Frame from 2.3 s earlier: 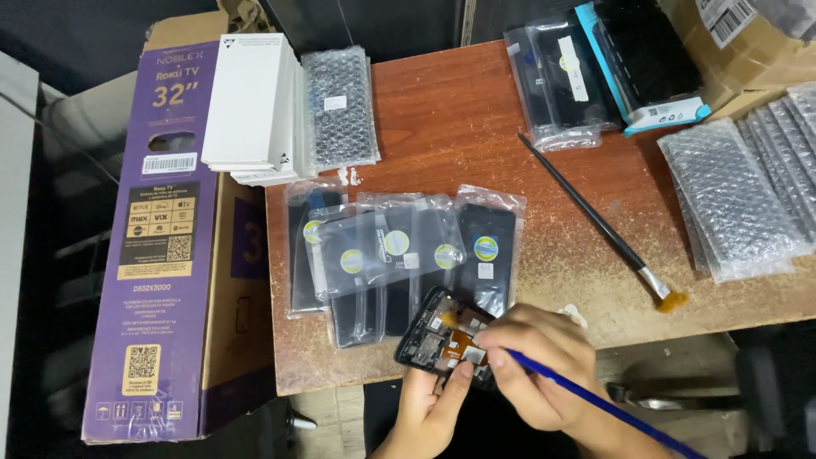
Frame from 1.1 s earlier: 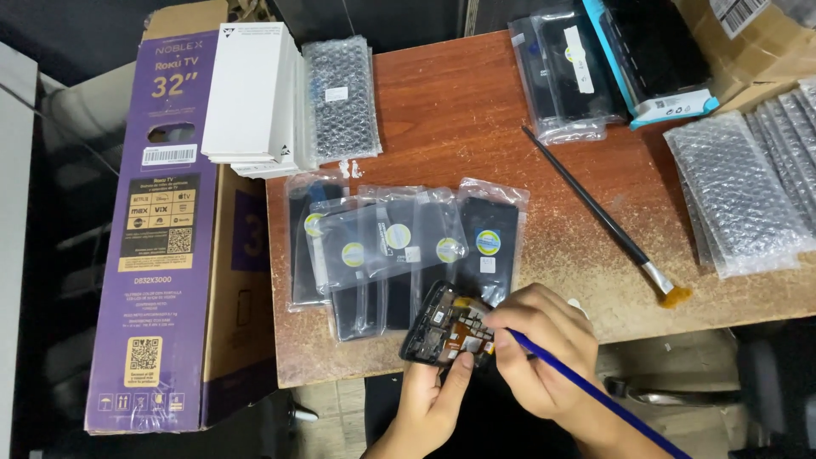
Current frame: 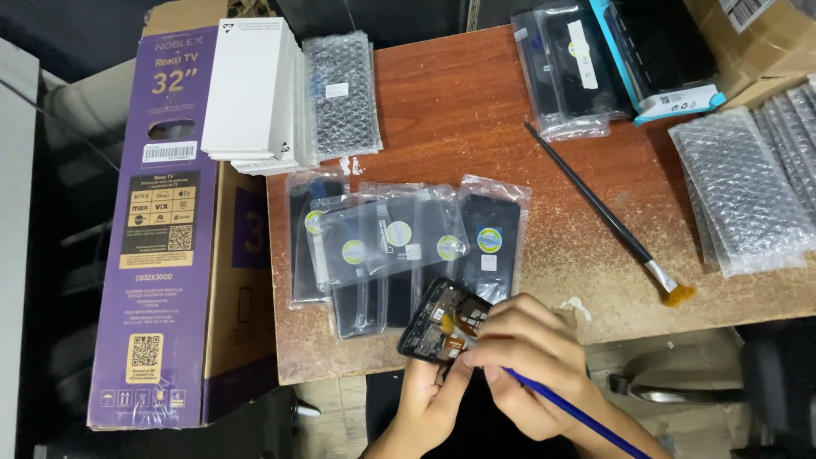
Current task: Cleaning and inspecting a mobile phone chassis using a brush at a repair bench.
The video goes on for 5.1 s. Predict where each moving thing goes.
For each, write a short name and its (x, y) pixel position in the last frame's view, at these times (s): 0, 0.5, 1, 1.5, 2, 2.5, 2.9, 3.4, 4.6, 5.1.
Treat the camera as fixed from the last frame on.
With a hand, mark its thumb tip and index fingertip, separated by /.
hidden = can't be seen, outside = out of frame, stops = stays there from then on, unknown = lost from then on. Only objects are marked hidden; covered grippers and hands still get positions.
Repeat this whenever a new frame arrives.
cracked phone chassis with orange flex cable: (451, 329) (448, 328) (418, 344) (442, 355) (446, 362) (433, 364) (430, 359) (424, 360) (428, 361) (427, 329)
thin blue brush: (561, 404) (560, 353) (494, 403) (532, 411) (521, 436) (537, 397) (514, 420) (489, 445) (514, 449) (498, 385)
left hand: (468, 356)/(470, 321) (449, 352)/(439, 308) (418, 352)/(401, 269) (401, 314)/(459, 272) (418, 318)/(481, 282) (402, 312)/(461, 278) (394, 311)/(456, 273) (384, 319)/(449, 276) (390, 323)/(452, 274) (412, 364)/(405, 265)
right hand: (490, 364)/(467, 355) (484, 314)/(480, 293) (451, 396)/(440, 363) (429, 413)/(424, 408) (441, 422)/(437, 410) (464, 355)/(458, 332) outside (439, 418)/(454, 401) (448, 427)/(466, 422) (484, 434)/(473, 343)

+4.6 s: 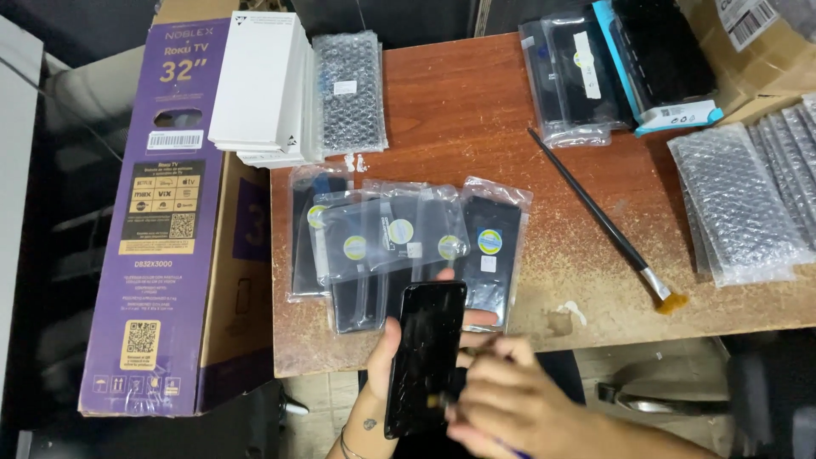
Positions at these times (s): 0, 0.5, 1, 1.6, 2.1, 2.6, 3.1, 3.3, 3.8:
cracked phone chassis with orange flex cable: (425, 358) (427, 324) (512, 286) (524, 298) (524, 311) (517, 306) (515, 285) stops
thin blue brush: (507, 445) (494, 382) (614, 358) (625, 378) (617, 383) (602, 366) (595, 348) (596, 346) (612, 361)
left hand: (389, 319)/(451, 274) (414, 355)/(407, 261) (498, 363)/(467, 281) (478, 373)/(476, 326) (498, 401)/(484, 341) (497, 392)/(483, 344) (516, 387)/(467, 309) (518, 388)/(470, 312) (512, 391)/(471, 310)
right hand: (443, 422)/(461, 418) (480, 429)/(471, 340) (553, 329)/(478, 260) (593, 337)/(463, 295) (571, 336)/(456, 300) (579, 335)/(468, 308) (579, 302)/(487, 283) (580, 298)/(499, 270) (588, 312)/(531, 272)

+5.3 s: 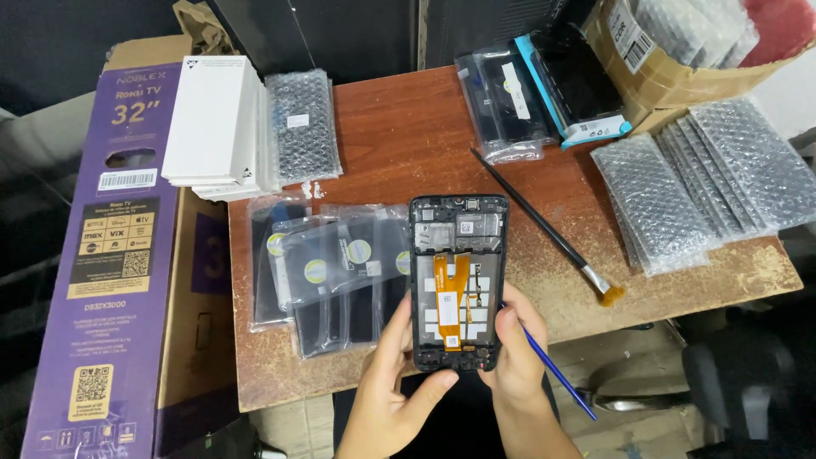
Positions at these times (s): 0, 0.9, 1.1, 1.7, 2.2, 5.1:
cracked phone chassis with orange flex cable: (456, 283) (404, 302) (340, 313) (273, 355) (191, 396) (266, 412)
thin blue brush: (538, 351) (468, 370) (435, 381) (496, 232) (484, 238) (484, 238)
clear plastic bag with round sticker: (349, 255) (349, 255) (349, 255) (349, 255) (337, 267) (426, 353)
left hand: (452, 372)/(413, 294) (426, 387)/(378, 277) (368, 347)/(354, 274) (219, 380)/(307, 291) (143, 440)/(195, 326) outside/(352, 458)
right hand: (508, 311)/(477, 278) (439, 352)/(430, 331) (397, 374)/(378, 336) (500, 252)/(527, 246) (396, 258)/(416, 245) (445, 396)/(446, 348)

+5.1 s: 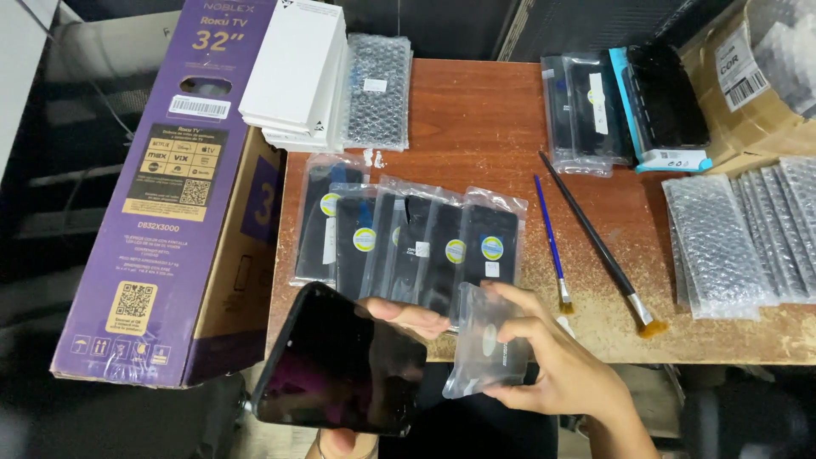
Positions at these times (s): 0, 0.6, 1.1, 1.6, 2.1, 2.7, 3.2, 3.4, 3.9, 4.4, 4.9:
cracked phone chassis with orange flex cable: (339, 363) (401, 359) (331, 333) (348, 359) (367, 338) (426, 336) (444, 354) (465, 354) (495, 348) (502, 311) (480, 301)
clear plastic bag with round sticker: (488, 342) (494, 346) (494, 348) (498, 362) (499, 363) (497, 359) (493, 364) (494, 363) (501, 346) (491, 308) (472, 295)
left hand: outside/(416, 427) (402, 428)/(439, 316) (320, 411)/(340, 275) (353, 425)/(338, 286) (359, 418)/(378, 282) (440, 425)/(410, 279) (457, 457)/(394, 301) (453, 457)/(446, 309) (489, 427)/(479, 303) (466, 339)/(447, 294) (417, 301)/(409, 286)
right hand: (486, 388)/(500, 341) (499, 402)/(499, 344) (503, 390)/(508, 340) (503, 414)/(497, 342) (502, 415)/(487, 332) (491, 407)/(482, 324) (497, 419)/(489, 326) (498, 423)/(490, 325) (497, 409)/(500, 311) (459, 360)/(505, 290) (457, 364)/(506, 283)

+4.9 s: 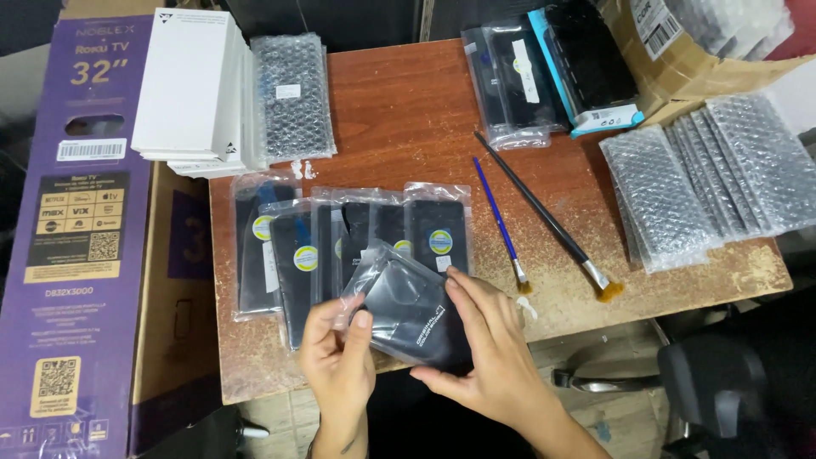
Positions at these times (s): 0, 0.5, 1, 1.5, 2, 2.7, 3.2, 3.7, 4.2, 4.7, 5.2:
cracked phone chassis with orange flex cable: (416, 312) (453, 257) (502, 61) (501, 66) (499, 71) (512, 63) (524, 81) stops
clear plastic bag with round sticker: (408, 307) (445, 252) (502, 61) (501, 66) (499, 75) (513, 66) (525, 85) stops
black phone screen: (439, 249) (439, 249) (439, 249) (439, 249) (439, 249) (439, 249) (447, 267) (455, 272) (463, 267) (490, 237) (472, 306)
clear plastic bag with round sticker and white label: (440, 244) (440, 244) (440, 244) (440, 244) (440, 244) (440, 244) (447, 259) (458, 263) (463, 263) (496, 224) (489, 273)
left hand: (363, 317)/(354, 302) (351, 320)/(345, 283) (311, 351)/(324, 338) (298, 350)/(310, 336) (302, 362)/(309, 348) (442, 359)/(443, 310) (443, 346)/(442, 303) (425, 339)/(424, 330) (371, 323)/(386, 295) (394, 311)/(412, 275) (413, 327)/(435, 283)
right hand: (412, 374)/(447, 283) (457, 305)/(490, 234) (473, 98)/(528, 71) (467, 99)/(524, 65) (481, 104)/(518, 35) (485, 96)/(527, 68) (445, 220)/(452, 208) (452, 360)/(422, 287) (495, 285)/(489, 273) (503, 221)/(549, 186) (547, 244)/(581, 253)

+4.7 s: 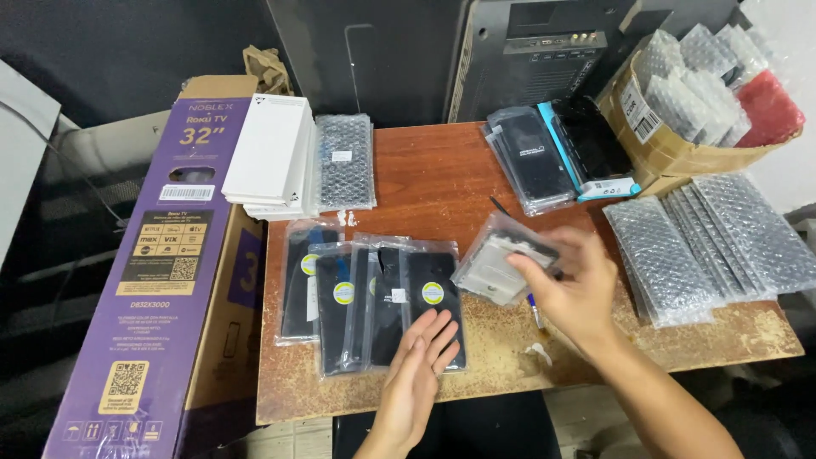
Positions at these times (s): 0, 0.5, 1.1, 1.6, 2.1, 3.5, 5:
large black brush: (500, 209) (500, 209) (500, 209) (500, 209) (500, 209) (566, 371) (593, 421)
black phone screen: (502, 268) (489, 297) (469, 317) (437, 301) (386, 347) (432, 362) (415, 347)
clear plastic bag with round sticker and white label: (507, 259) (501, 276) (412, 397) (568, 374) (436, 272) (433, 261) (433, 261)
left hand: (417, 339)/(433, 311) (435, 350)/(455, 317) (393, 357)/(411, 345) (431, 372)/(422, 337) (355, 364)/(392, 322) (390, 355)/(465, 350) (377, 341)/(410, 321)
right hand: (514, 262)/(552, 234) (544, 266)/(570, 274) (416, 382)/(432, 379) (673, 355)/(695, 376) (440, 382)/(435, 336) (545, 373)/(548, 359) (550, 414)/(541, 411)

